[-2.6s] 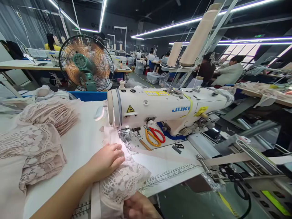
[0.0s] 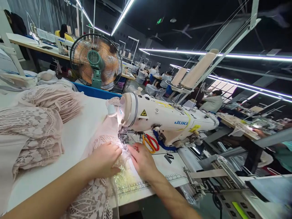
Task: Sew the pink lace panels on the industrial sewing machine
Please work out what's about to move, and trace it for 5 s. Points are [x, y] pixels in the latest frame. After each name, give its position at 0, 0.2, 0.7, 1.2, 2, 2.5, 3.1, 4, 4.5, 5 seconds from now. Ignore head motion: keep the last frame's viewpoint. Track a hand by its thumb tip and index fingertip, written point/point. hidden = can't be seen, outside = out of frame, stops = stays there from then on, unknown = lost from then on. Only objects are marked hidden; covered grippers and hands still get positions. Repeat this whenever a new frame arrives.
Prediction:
pink lace panel: [99, 181] [100, 180] [99, 182] [101, 176] [100, 163] [99, 166] [107, 162] [112, 163] [112, 163] [112, 159]
left hand: [116, 167]/[116, 162] [113, 155]/[114, 158] [115, 163]/[113, 168] [116, 153]/[110, 160] [107, 140]/[116, 140] [111, 152]/[111, 153] [105, 142]/[111, 136] [108, 146]/[112, 147] [111, 145]/[113, 148] [110, 141]/[114, 143]
right hand: [133, 155]/[126, 146] [129, 154]/[125, 155] [126, 162]/[125, 165] [123, 160]/[121, 152] [121, 155]/[121, 143] [120, 166]/[119, 164] [121, 167]/[112, 165] [127, 162]/[122, 163] unknown

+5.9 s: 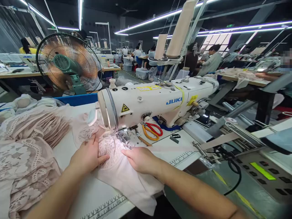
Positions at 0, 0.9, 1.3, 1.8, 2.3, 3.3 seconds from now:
pink lace panel: [114, 158] [112, 150] [112, 147] [112, 148] [110, 145] [100, 128]
left hand: [105, 154]/[98, 137] [114, 167]/[107, 158] [114, 163]/[106, 151] [110, 153]/[103, 140] [108, 151]/[109, 141] [117, 156]/[121, 155]
right hand: [130, 157]/[123, 155] [128, 156]/[121, 146] [122, 158]/[121, 148] [124, 162]/[122, 152] [135, 173]/[131, 167] [130, 160]/[123, 151]

